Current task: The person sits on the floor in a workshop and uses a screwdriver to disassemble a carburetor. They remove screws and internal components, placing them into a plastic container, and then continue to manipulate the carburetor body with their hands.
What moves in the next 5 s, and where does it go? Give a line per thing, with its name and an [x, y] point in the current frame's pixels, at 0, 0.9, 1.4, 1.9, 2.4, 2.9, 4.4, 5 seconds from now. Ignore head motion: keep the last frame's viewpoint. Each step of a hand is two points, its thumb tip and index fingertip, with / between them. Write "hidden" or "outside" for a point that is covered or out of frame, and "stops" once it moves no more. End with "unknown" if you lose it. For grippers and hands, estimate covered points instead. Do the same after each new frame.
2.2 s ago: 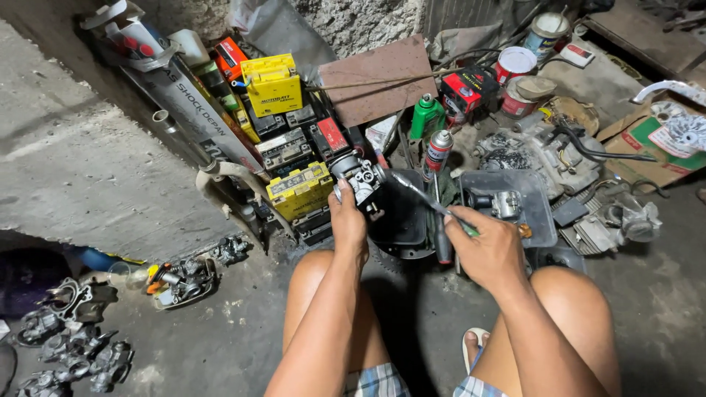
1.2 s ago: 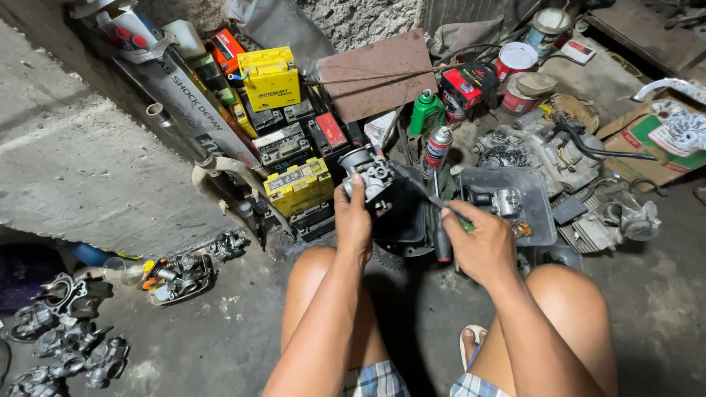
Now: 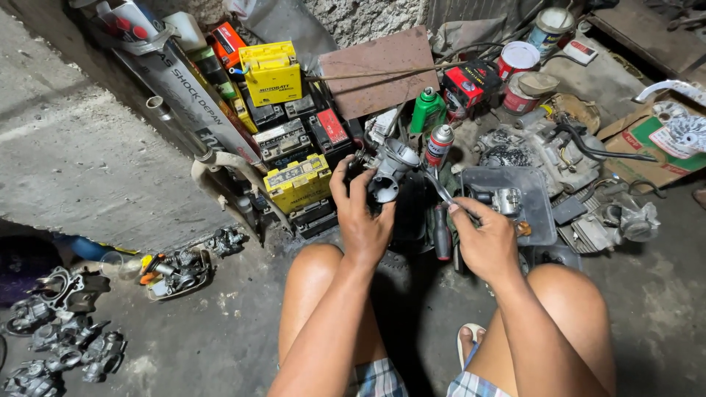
metal carburetor: [386, 170] [386, 169] [347, 168] [353, 172] [349, 178] [346, 178] [365, 173] [376, 177]
green-handled toothbrush: [447, 198] [447, 198] [440, 196] [439, 196] [439, 196] [439, 198] [412, 237] [412, 237]
left hand: [391, 186]/[374, 171] [391, 188]/[378, 169] [325, 170]/[350, 170] [331, 176]/[367, 170] [332, 183]/[369, 172] [332, 188]/[376, 182] [344, 173]/[377, 175] [353, 174]/[383, 181]
right hand: [455, 212]/[450, 205] [456, 212]/[451, 205] [450, 213]/[447, 204] [451, 215]/[445, 205] [452, 217]/[446, 208] [452, 218]/[447, 209] [434, 226]/[445, 217] [438, 222]/[455, 215]

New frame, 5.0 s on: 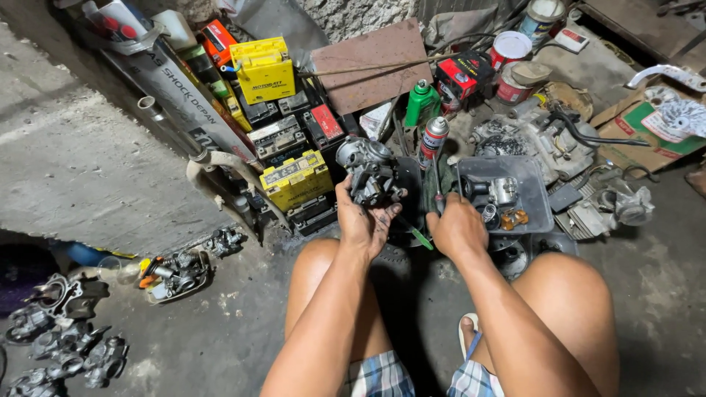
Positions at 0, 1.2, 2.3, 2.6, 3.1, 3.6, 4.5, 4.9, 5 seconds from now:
metal carburetor: [370, 172] [366, 162] [378, 155] [378, 155] [384, 157] [381, 166] [385, 174] stops
screwdriver with black and red handle: [440, 201] [434, 233] [440, 239] [439, 236] [448, 230] [448, 226] [455, 223] stops
left hand: [346, 170]/[377, 176] [355, 176]/[353, 159] [358, 169]/[370, 157] [361, 168]/[379, 157] [366, 164]/[378, 152] [365, 165]/[374, 158] [368, 157]/[385, 155] [370, 149]/[386, 156] [364, 150]/[386, 154]
right hand: [433, 216]/[450, 208] [443, 254]/[434, 223] [452, 246]/[433, 222] [445, 252]/[436, 224] [459, 248]/[444, 229] [458, 249]/[452, 227] [468, 247]/[466, 226] [477, 234]/[472, 223] [478, 233]/[469, 225]

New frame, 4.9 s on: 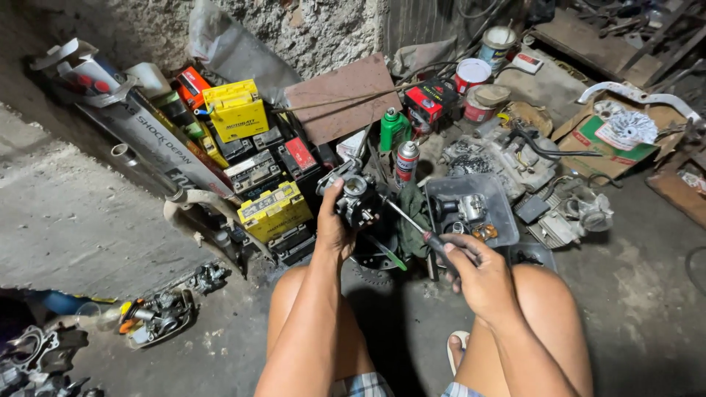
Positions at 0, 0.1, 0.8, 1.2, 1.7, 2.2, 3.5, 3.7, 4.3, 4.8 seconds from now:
screwdriver with black and red handle: [430, 238] [428, 237] [432, 236] [430, 235] [433, 230] [430, 227] [429, 221] stops
left hand: [339, 176]/[357, 181] [334, 178]/[356, 180] [340, 184]/[359, 182] [337, 188]/[357, 181] [332, 187]/[355, 182] [328, 187]/[351, 181] [330, 188]/[351, 180] [329, 189]/[352, 180] [326, 185]/[348, 182] [322, 187]/[347, 184]
right hand: [448, 249]/[443, 239] [449, 248]/[440, 241] [452, 259]/[460, 240] [478, 245]/[464, 232] [474, 239]/[461, 241] [456, 254]/[467, 232] [462, 246]/[472, 229] [481, 232]/[470, 227] [469, 234]/[475, 219] [464, 238]/[465, 227]

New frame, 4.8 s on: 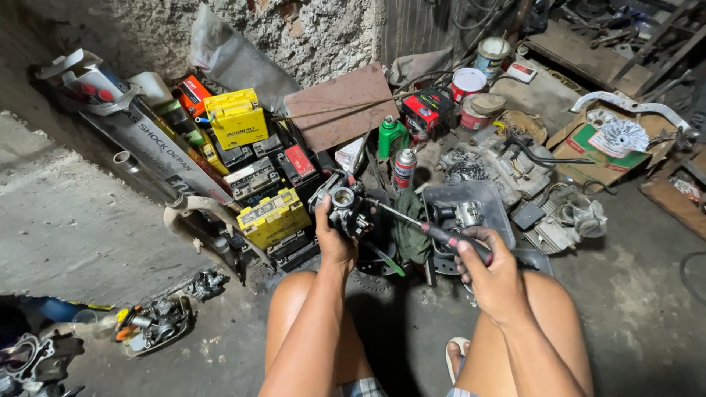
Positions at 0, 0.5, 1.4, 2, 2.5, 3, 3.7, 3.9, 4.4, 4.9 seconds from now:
right hand: [463, 245]/[464, 234] [459, 247]/[471, 232] [467, 246]/[470, 232] [462, 251]/[468, 234] [462, 253]/[469, 233] [460, 255]/[470, 230] [477, 241]/[475, 233] [462, 253]/[476, 231] [470, 249]/[473, 233] [474, 239]/[478, 232]

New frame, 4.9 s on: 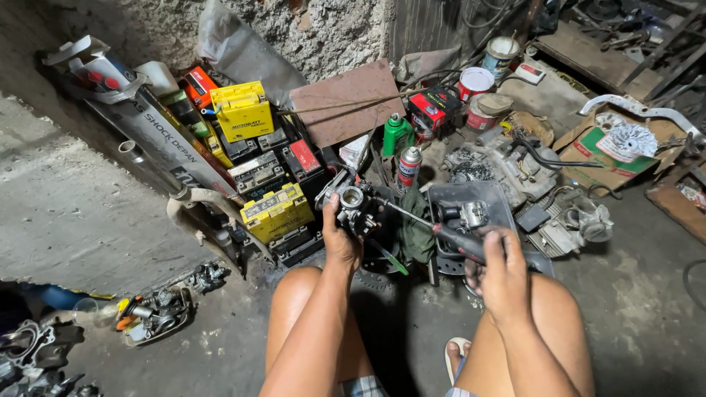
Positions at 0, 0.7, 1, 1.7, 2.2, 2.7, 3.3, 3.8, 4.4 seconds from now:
screwdriver with black and red handle: [437, 228] [436, 226] [437, 229] [439, 228] [438, 228] [438, 219] [434, 208] stops
left hand: [334, 196]/[352, 190] [331, 194]/[351, 188] [334, 194]/[353, 190] [336, 191]/[357, 191] [335, 190]/[356, 189] [337, 188]/[355, 185] stops
right hand: [480, 237]/[484, 231] [468, 244]/[488, 229] [476, 239]/[485, 228] [485, 237]/[487, 230] [488, 236]/[484, 230] [482, 224]/[486, 220] [475, 202]/[471, 214] [485, 202]/[481, 207] [473, 210]/[482, 205]

